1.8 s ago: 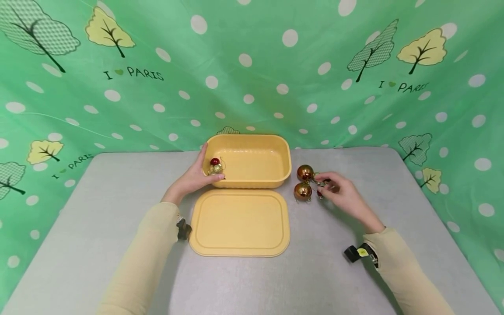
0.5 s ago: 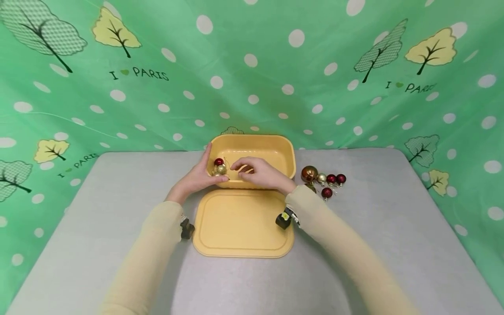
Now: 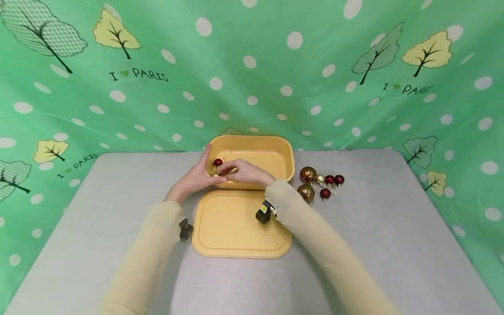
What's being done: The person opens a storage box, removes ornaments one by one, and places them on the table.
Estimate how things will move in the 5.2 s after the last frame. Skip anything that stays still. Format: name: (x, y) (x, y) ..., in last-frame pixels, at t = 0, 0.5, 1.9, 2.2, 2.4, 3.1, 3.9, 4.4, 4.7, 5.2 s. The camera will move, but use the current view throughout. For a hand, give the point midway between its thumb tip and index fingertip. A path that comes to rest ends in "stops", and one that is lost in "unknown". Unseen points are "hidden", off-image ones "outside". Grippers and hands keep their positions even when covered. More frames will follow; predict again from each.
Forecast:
small dark red ball ornament: hidden hidden (226, 167) (230, 167) (234, 167) (256, 169) (286, 176) (310, 177) (322, 180) (338, 192)
right hand: (217, 176) (219, 179) (223, 166) (228, 166) (231, 166) (252, 167) (284, 174) (309, 174) (323, 178) (339, 190)

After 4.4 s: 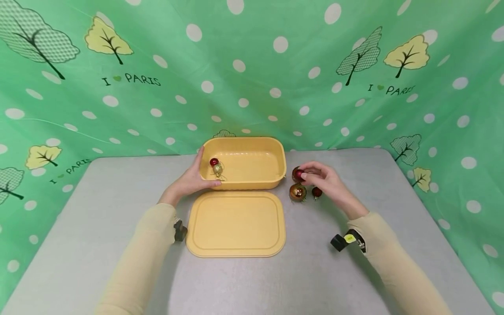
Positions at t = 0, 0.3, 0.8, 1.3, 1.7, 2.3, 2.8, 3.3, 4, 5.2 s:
small dark red ball ornament: (300, 175) (312, 179) (327, 189) (326, 192) (321, 190) (315, 191) stops
right hand: (300, 173) (313, 177) (329, 188) (328, 189) (323, 188) (321, 193) (323, 191) (300, 182) (256, 176) (216, 173)

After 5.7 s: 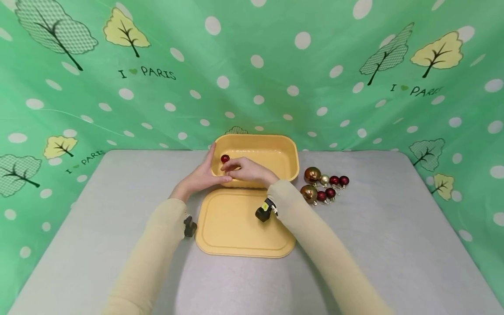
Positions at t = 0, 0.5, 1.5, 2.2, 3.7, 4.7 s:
small pale gold ball ornament: hidden hidden (233, 167) (246, 168) (301, 178) (338, 190)
right hand: (221, 173) (221, 177) (228, 165) (242, 166) (300, 175) (338, 188)

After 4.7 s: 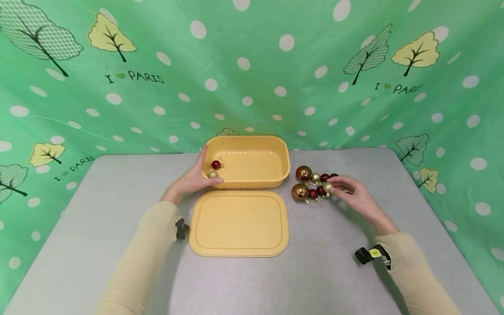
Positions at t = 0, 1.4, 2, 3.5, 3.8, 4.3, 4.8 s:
right hand: (327, 186) (330, 189) (320, 184) (238, 176) (228, 174) (218, 173) (214, 174)

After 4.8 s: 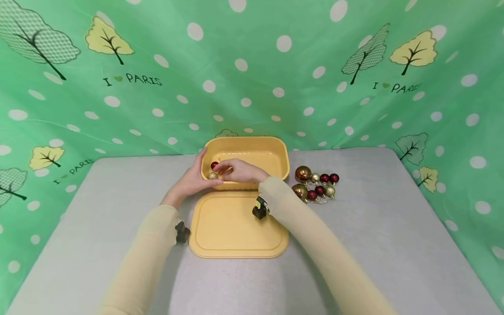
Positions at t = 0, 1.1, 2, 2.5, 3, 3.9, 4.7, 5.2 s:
small pale gold ball ornament: (213, 175) (214, 171) (236, 165) (258, 169) (291, 176) (330, 184) (339, 190) (339, 190)
right hand: (214, 175) (212, 171) (234, 165) (254, 169) (288, 176) (330, 184) (339, 190) (337, 190)

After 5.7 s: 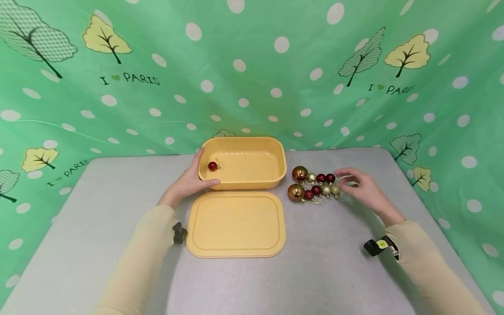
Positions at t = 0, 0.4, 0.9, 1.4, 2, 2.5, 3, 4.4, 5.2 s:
right hand: (335, 180) (317, 177) (290, 171) (261, 168) (232, 172) (218, 168) (213, 167) (210, 170) (209, 168)

